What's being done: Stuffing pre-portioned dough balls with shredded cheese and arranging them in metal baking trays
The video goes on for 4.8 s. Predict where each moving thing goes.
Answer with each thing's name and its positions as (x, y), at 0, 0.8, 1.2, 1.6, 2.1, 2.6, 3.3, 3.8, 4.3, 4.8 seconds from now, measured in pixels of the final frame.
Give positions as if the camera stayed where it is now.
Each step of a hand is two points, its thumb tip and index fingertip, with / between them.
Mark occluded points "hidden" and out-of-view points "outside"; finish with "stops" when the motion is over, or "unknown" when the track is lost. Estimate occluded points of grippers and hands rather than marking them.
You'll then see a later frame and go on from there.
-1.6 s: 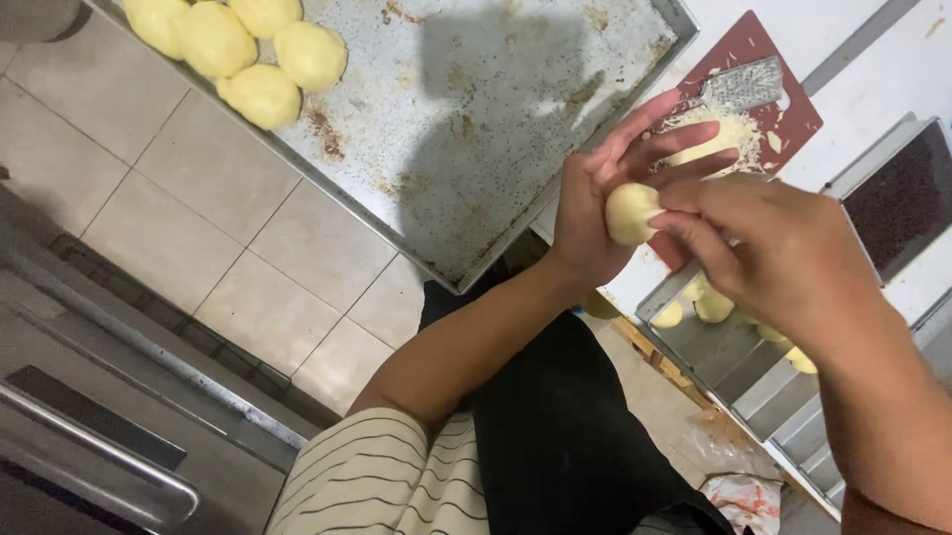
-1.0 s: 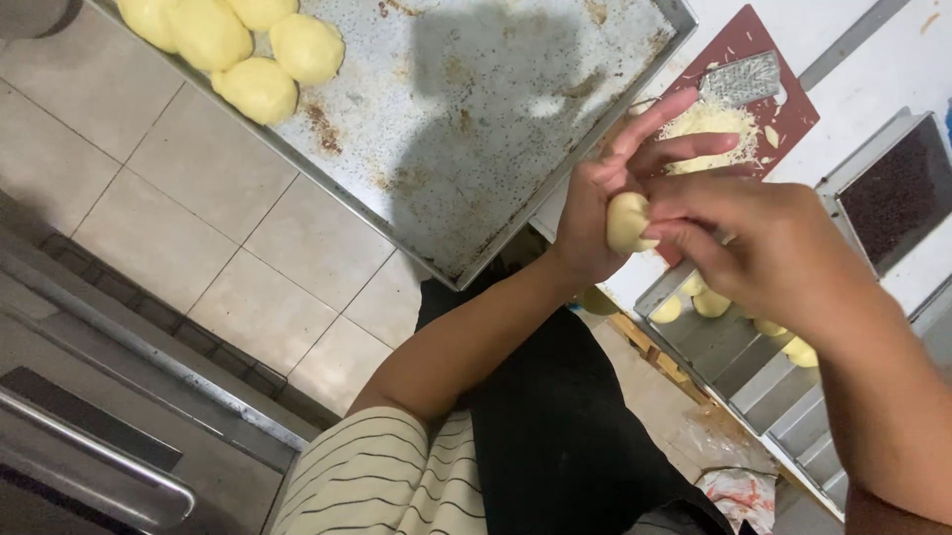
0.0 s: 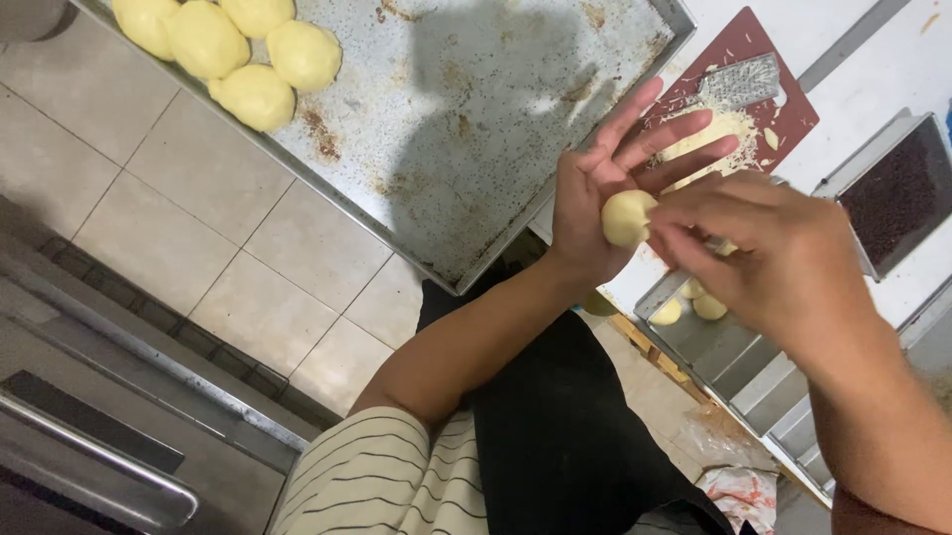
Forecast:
smooth yellow dough ball: (628, 218) (631, 218) (639, 220) (641, 220) (643, 214) (639, 213) (634, 217) (639, 238) (639, 249) (668, 321)
left hand: (610, 144)/(656, 80) (626, 160)/(671, 88) (639, 151)/(699, 103) (655, 146)/(706, 113) (648, 151)/(700, 98) (637, 156)/(688, 94) (623, 149)/(677, 96) (641, 175)/(701, 124) (634, 191)/(684, 138) (711, 295)/(743, 265)
right hand: (648, 236)/(648, 219) (653, 251)/(647, 216) (700, 233)/(652, 204) (701, 228)/(660, 214) (664, 253)/(664, 172) (679, 241)/(663, 208) (686, 249)/(685, 208) (662, 269)/(652, 244) (697, 260)/(690, 256) (673, 327)/(662, 289)

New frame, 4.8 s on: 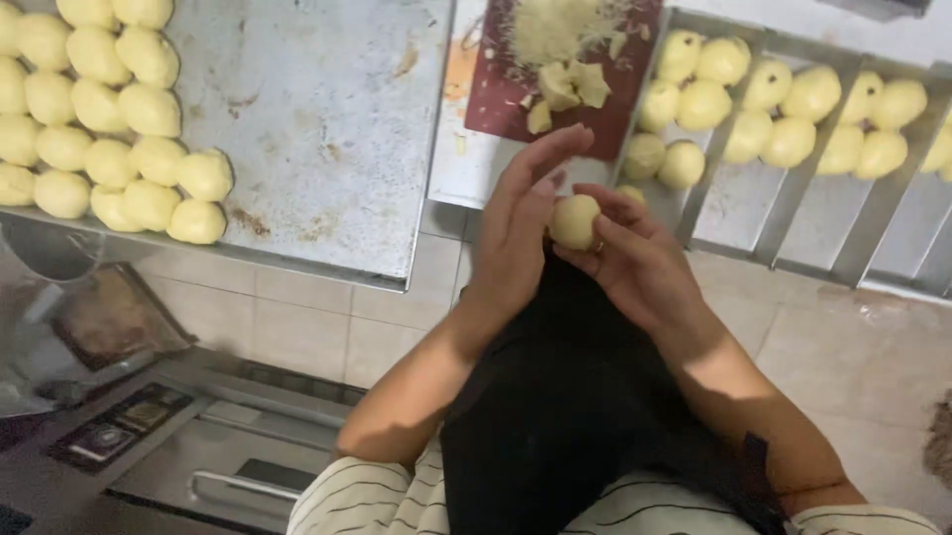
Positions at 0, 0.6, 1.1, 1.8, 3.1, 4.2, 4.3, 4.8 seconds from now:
smooth yellow dough ball: (574, 221) (672, 231) (648, 228) (649, 222) stops
left hand: (546, 182)/(576, 129) (592, 159)/(607, 123) (558, 109)/(584, 64) (505, 120)/(535, 67) (223, 452)/(246, 408) outside outside outside
right hand: (599, 222)/(580, 188) (666, 247)/(690, 200) (637, 233)/(654, 202) (665, 211)/(654, 215) (352, 419)/(344, 411) (207, 177)/(218, 150) (204, 184)/(222, 153) (185, 206)/(218, 181)

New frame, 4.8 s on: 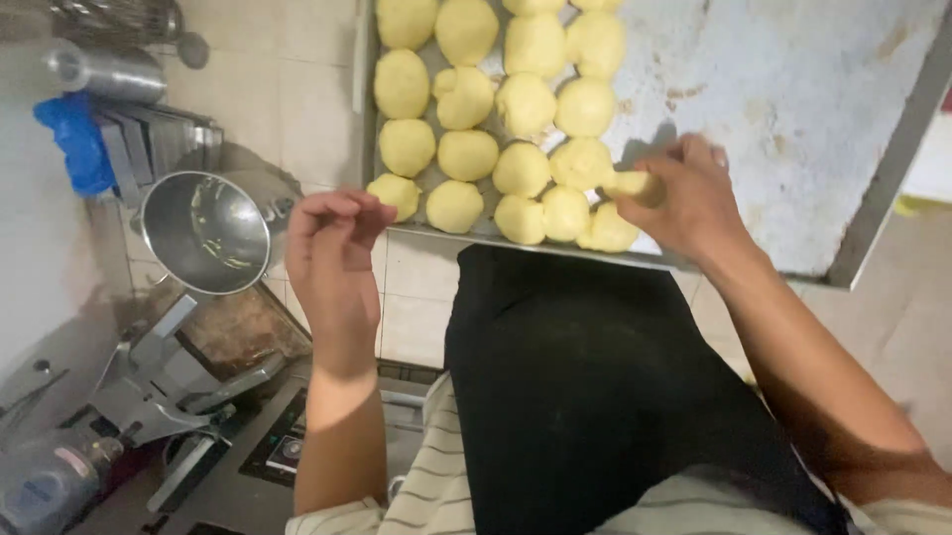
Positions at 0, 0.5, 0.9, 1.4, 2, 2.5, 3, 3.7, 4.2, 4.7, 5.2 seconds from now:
soft yellow dough ball: (631, 184) (715, 147) (711, 130) (725, 116) (746, 121) (836, 181) (796, 164) outside outside outside outside
left hand: (345, 215)/(349, 213) (394, 195)/(395, 195) (402, 204)/(408, 198) (640, 178)/(651, 185) (684, 93)/(734, 80) (792, 60)/(919, 37) (768, 50)/(866, 1) outside outside outside outside
right hand: (613, 213)/(638, 183) (725, 152)/(761, 107) (756, 121)/(761, 103) (726, 124)/(738, 95) (760, 125)/(785, 83) (858, 196)/(834, 143) (885, 204)/(856, 119) outside outside outside outside

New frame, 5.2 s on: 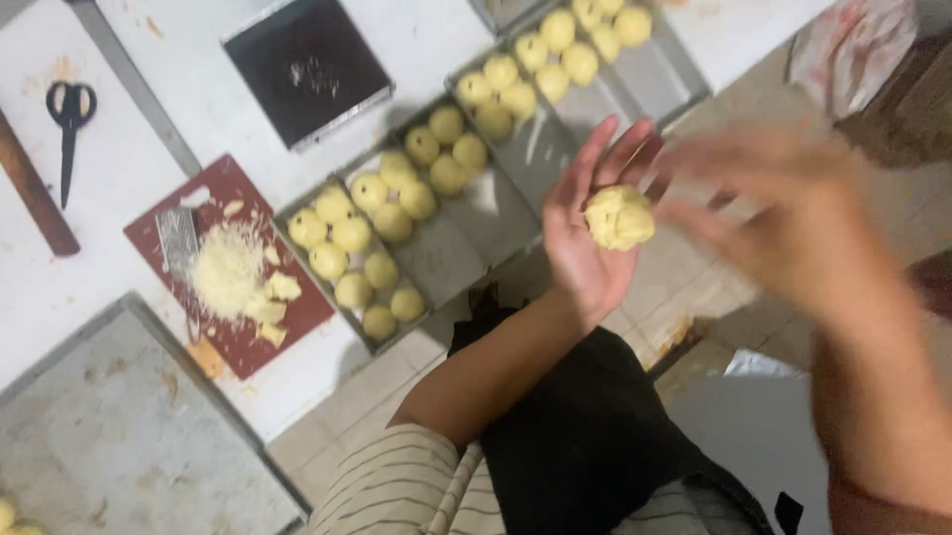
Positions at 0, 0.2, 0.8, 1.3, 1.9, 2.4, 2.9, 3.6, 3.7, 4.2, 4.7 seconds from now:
soft yellow dough ball: (619, 217) (614, 169) (650, 106) (697, 108) (590, 206) (554, 233) (541, 230) (524, 258) (531, 259) (525, 243) (516, 243)
left hand: (566, 168)/(614, 121) (560, 128)/(611, 76) (588, 94)/(606, 31) (615, 125)/(611, 60) (521, 188)/(528, 122) (506, 206)/(495, 144) (494, 209)/(482, 146) (473, 238)/(465, 147) (473, 240)/(479, 137) (465, 213)/(463, 140) (476, 222)/(482, 140)
right hand: (658, 222)/(654, 173) (632, 181)/(627, 153) (674, 97)/(656, 84) (771, 67)/(719, 55) (613, 215)/(600, 208) (573, 234)/(566, 229) (600, 223)/(557, 192) (581, 274)/(552, 265) (546, 269)/(520, 262) (560, 213)/(551, 208) (542, 241)/(530, 245)

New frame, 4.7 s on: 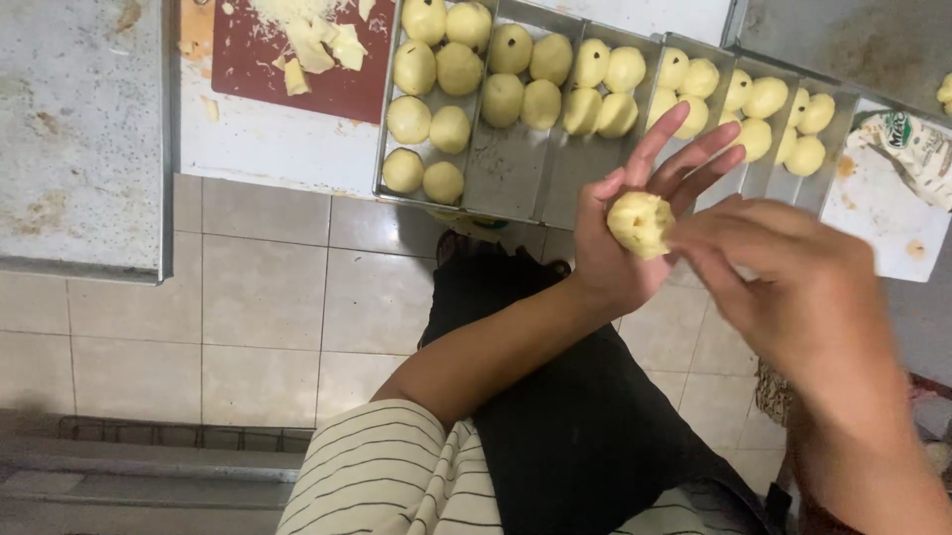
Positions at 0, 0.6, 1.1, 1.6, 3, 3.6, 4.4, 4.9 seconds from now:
soft yellow dough ball: (640, 223) (632, 210) (644, 194) (632, 181) (649, 199) (652, 228) (639, 199) (648, 213)
left hand: (625, 170)/(688, 107) (601, 143)/(648, 103) (585, 139)/(626, 112) (625, 194)/(613, 166) (654, 197)/(650, 174) (612, 118)/(670, 107) (663, 219)/(642, 218) (658, 234)/(653, 228)
right hand: (683, 243)/(670, 236) (637, 247)/(638, 218) (703, 206)/(715, 172) (664, 217)/(700, 186) (672, 236)/(698, 166) (661, 243)/(661, 192) (662, 202)/(670, 203) (677, 222)/(678, 211)

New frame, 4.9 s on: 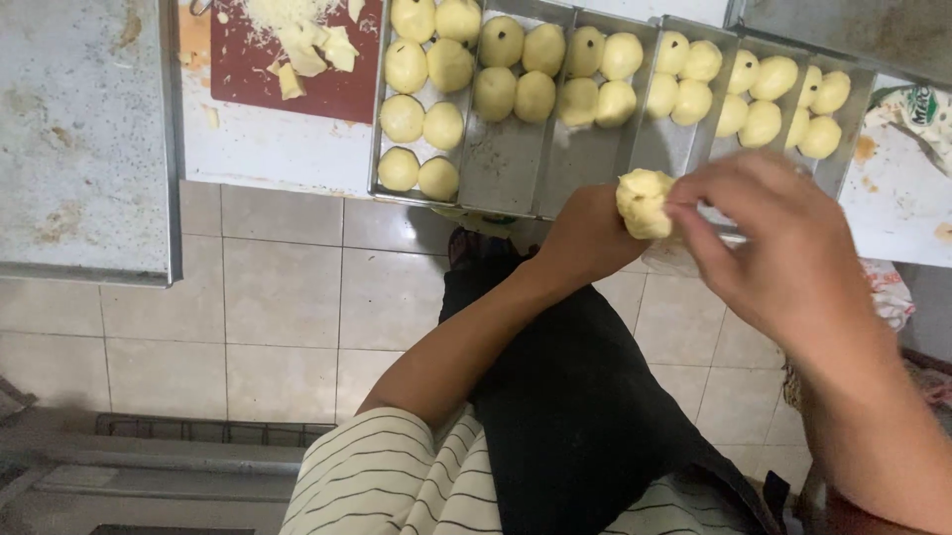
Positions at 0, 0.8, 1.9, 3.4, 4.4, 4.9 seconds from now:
soft yellow dough ball: (646, 204) (648, 173) (627, 196) (655, 193) (648, 206) (639, 192)
left hand: (660, 225)/(655, 219) (635, 198)/(624, 206) (673, 207)/(637, 204) (663, 205)/(672, 197) (679, 227)/(687, 205) (678, 196)/(667, 204)
right hand: (671, 212)/(672, 201) (673, 204)/(673, 184) (690, 235)/(657, 215) (686, 224)/(674, 175) (682, 239)/(663, 226) (756, 295)/(747, 284)

